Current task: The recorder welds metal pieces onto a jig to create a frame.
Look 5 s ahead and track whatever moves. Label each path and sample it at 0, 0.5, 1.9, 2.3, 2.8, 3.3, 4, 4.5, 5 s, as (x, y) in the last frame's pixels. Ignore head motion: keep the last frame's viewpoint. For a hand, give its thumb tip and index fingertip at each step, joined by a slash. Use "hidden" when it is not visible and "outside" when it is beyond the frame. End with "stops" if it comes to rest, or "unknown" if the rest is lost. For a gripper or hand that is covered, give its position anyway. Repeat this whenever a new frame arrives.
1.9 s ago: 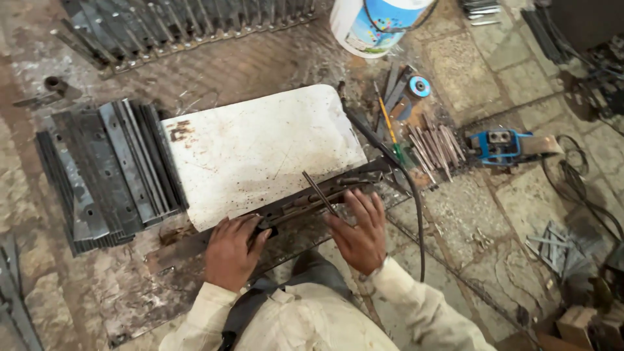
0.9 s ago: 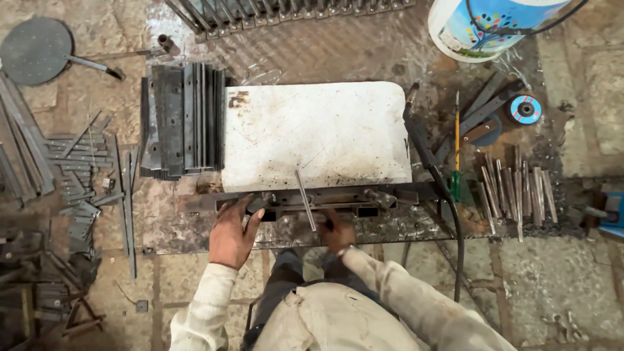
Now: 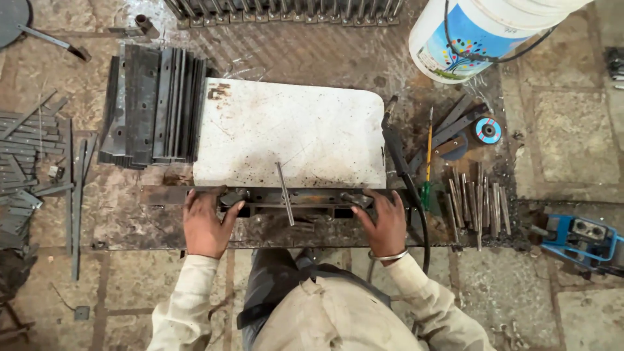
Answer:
welded flat bar frame with two rods: (294, 196) (294, 195) (320, 200) (332, 198) (325, 129) (312, 101) (309, 110) (310, 114) (300, 118)
left hand: (242, 203)/(221, 189) (232, 203)/(217, 193) (205, 177)/(206, 175) (312, 207)/(316, 203) (316, 138)/(311, 142) (302, 112)/(294, 108) (276, 162)/(259, 170) (277, 164)/(264, 170) (269, 168)/(259, 174)
right hand: (353, 209)/(367, 190) (399, 170)/(406, 164) (414, 176)/(417, 168) (349, 212)/(348, 201) (338, 135)/(338, 135) (367, 147)/(375, 145) (357, 154)/(370, 149) (356, 157)/(367, 152) (353, 154)/(357, 154)

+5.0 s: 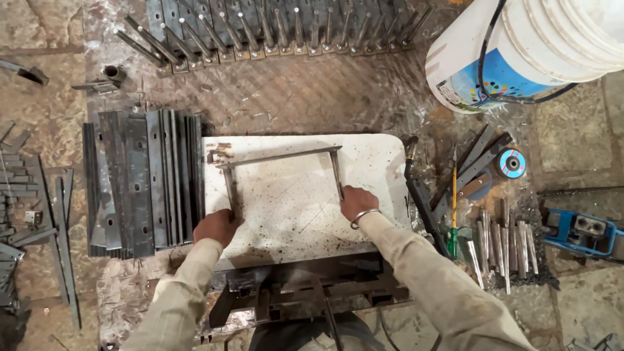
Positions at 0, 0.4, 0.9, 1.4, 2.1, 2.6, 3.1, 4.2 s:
welded flat bar frame with two rods: (281, 156) (282, 156) (281, 146) (279, 188) (227, 158) (217, 82) (234, 97) (234, 97)
left hand: (243, 218)/(233, 221) (243, 224)/(231, 224) (242, 212)/(233, 213) (220, 188)/(211, 197) (148, 149)/(134, 159) (146, 71)/(137, 82) (129, 79)/(129, 81) (173, 286)/(162, 284)
right hand: (343, 198)/(347, 197) (343, 205)/(352, 199) (338, 192)/(346, 189) (341, 169)/(350, 170) (322, 116)/(342, 113) (297, 58)/(312, 57) (292, 63)/(314, 64) outside/(430, 342)

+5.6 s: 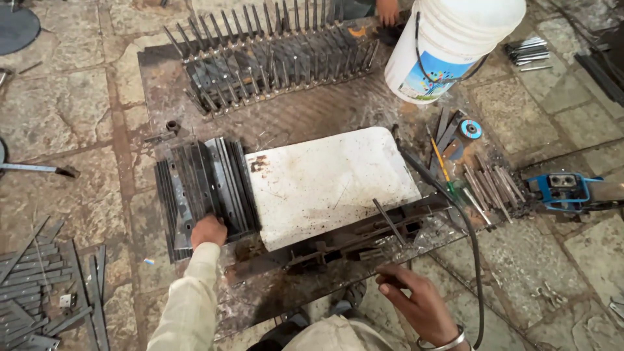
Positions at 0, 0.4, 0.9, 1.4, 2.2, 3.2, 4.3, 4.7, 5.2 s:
flat steel bar with holes: (205, 185) (241, 221) (387, 265) (429, 217) (423, 229) (428, 235) (428, 243) stops
left hand: (221, 219)/(213, 224) (222, 264)/(224, 262) (330, 309)/(320, 322) (351, 276)/(344, 281) (384, 253)/(375, 255) (390, 264)/(396, 257) (407, 264)/(405, 262) (396, 255)/(398, 252) (403, 255)/(399, 253)
right hand: (384, 286)/(381, 268) (410, 264)/(404, 246) (434, 201)/(421, 190) (474, 176)/(459, 188) (453, 225)/(449, 221) (460, 232)/(453, 229) (500, 231)/(497, 230) (442, 295)/(454, 275) (424, 294)/(449, 269)

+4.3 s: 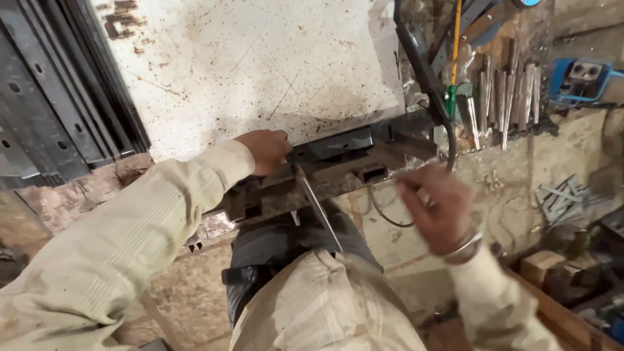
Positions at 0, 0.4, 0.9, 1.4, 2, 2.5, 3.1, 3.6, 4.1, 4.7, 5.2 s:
flat steel bar with holes: (307, 153) (299, 143) (300, 145) (310, 156) (313, 151) (311, 146) (306, 147) (305, 154) (261, 163) (239, 153) (267, 154)
jig clamp screw with T-handle: (320, 212) (320, 212) (320, 212) (320, 212) (320, 212) (320, 212) (320, 212) (320, 212) (320, 212) (285, 196) (267, 189)
short dark steel tube piece: hidden (342, 198) (336, 194) (293, 208) hidden hidden (289, 325) outside outside outside (481, 336)
left hand: (282, 162)/(284, 155) (274, 144)/(282, 136) (281, 149)/(281, 141) (299, 157)/(295, 152) (298, 153)/(296, 150) (297, 150)/(293, 147) (291, 146)/(288, 141) (284, 153)/(280, 147) (273, 147)/(270, 140) (265, 138)/(266, 133) (261, 128)/(255, 122)
right hand: (397, 178)/(394, 174) (314, 196)/(337, 175) (295, 192)/(334, 169) (294, 196)/(328, 180) (283, 184)/(303, 170) (281, 177)/(301, 163) (291, 242)/(306, 225) outside/(246, 297) (317, 224)/(335, 220) (321, 245)/(299, 216) (298, 212)/(304, 205)

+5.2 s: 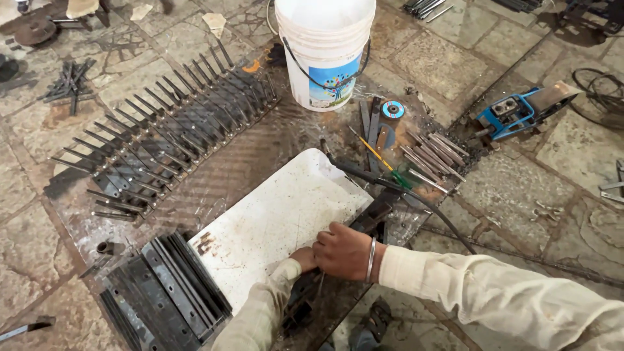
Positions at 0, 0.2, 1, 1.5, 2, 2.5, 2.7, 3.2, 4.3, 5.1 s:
flat steel bar with holes: (306, 261) (303, 253) (291, 218) stops
jig clamp screw with T-handle: (322, 276) (327, 268) (264, 215) stops
short dark steel tube piece: (398, 236) (421, 230) (486, 212) (420, 174) (420, 174) (420, 174) (420, 174) (420, 174) (356, 195) (370, 184)
short shiny steel rod: (428, 180) (428, 180) (428, 180) (428, 180) (428, 180) (419, 129) (436, 85) (357, 131) (344, 174) (338, 180)
left hand: (324, 260)/(319, 259) (322, 260)/(315, 264) (271, 238)/(272, 232) (297, 260)/(278, 260) (362, 185)/(348, 178) (341, 210)/(327, 208) (347, 195)/(335, 196) (325, 189)/(310, 189) (334, 187)/(319, 188) (336, 185)/(321, 190)
right hand: (329, 264)/(329, 258) (331, 271)/(338, 258) (441, 233)/(446, 233) (445, 173)/(455, 166) (418, 169)/(424, 161) (411, 154)/(414, 144) (399, 129)/(405, 123) (325, 157)/(324, 148) (366, 204)/(350, 196) (376, 190)/(367, 182)

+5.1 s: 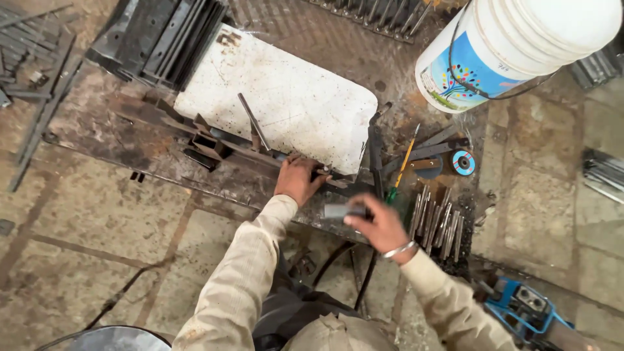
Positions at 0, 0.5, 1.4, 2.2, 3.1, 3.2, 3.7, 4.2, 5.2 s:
short dark steel tube piece: (344, 211) (323, 172) (322, 163) (338, 170) (363, 157) (364, 157) (362, 159) (360, 151) (361, 157)
short shiny steel rod: (323, 172) (301, 168) (319, 160) hidden hidden hidden hidden hidden hidden
black welding torch with cable: (375, 151) (375, 151) (375, 151) (417, 160) (351, 256) (352, 250) (346, 234) (347, 226) (344, 227)
left hand: (329, 178)/(317, 166) (332, 187)/(319, 169) (326, 185)/(318, 160) (332, 194)/(322, 160) (341, 184)/(339, 159) (341, 184)/(341, 160) (339, 186)/(335, 163) (340, 181)/(338, 165) (338, 183)/(342, 164)
right hand: (344, 221)/(348, 207) (338, 177)/(338, 166) (327, 174)/(325, 153) (406, 178)/(422, 168) (347, 270)/(353, 273) (348, 262)/(349, 273) (344, 240)/(339, 261) (345, 233)/(341, 252) (341, 235)/(339, 253)

